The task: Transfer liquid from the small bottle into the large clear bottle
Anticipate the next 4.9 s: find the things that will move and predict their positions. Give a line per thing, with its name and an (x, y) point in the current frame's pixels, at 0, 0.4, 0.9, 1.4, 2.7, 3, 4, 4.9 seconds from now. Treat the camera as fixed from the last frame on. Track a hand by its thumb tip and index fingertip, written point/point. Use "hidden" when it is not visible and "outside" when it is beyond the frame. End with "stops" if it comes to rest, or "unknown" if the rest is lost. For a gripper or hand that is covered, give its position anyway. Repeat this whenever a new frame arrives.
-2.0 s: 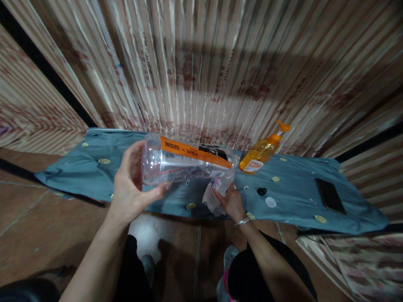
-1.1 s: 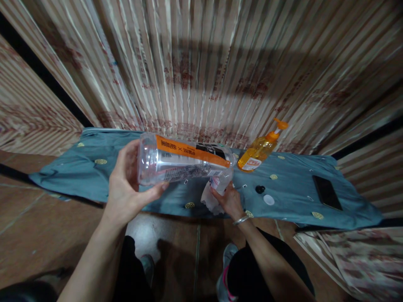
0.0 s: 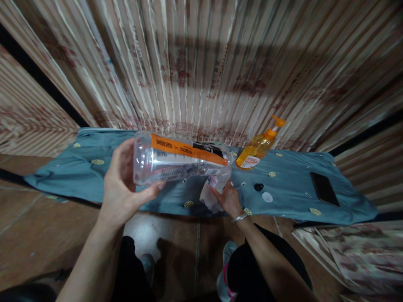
large clear bottle with orange label: (181, 158) (180, 157) (181, 158) (175, 159) (173, 156) (172, 155) (175, 155) (177, 155)

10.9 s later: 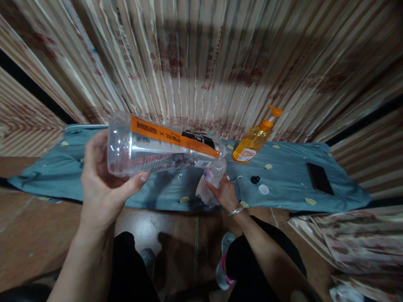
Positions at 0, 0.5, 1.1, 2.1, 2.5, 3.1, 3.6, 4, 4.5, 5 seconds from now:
left hand: (154, 178)/(115, 129) (153, 177)/(116, 130) (153, 176)/(116, 129) (155, 176)/(113, 126) (154, 176)/(113, 126) (155, 175)/(115, 125) (156, 176)/(115, 124) (157, 177)/(115, 122) stops

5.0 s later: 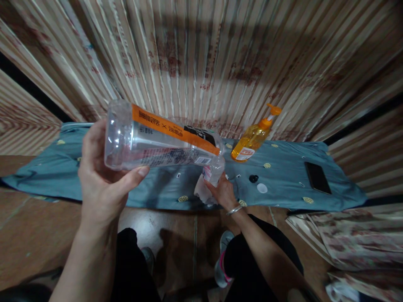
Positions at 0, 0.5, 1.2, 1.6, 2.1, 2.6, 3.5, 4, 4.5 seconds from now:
left hand: (155, 174)/(110, 118) (153, 172)/(110, 118) (153, 171)/(110, 118) (154, 172)/(112, 118) (152, 171)/(109, 118) (152, 168)/(114, 121) (155, 169)/(119, 126) (154, 168)/(119, 124) (153, 166)/(119, 123)

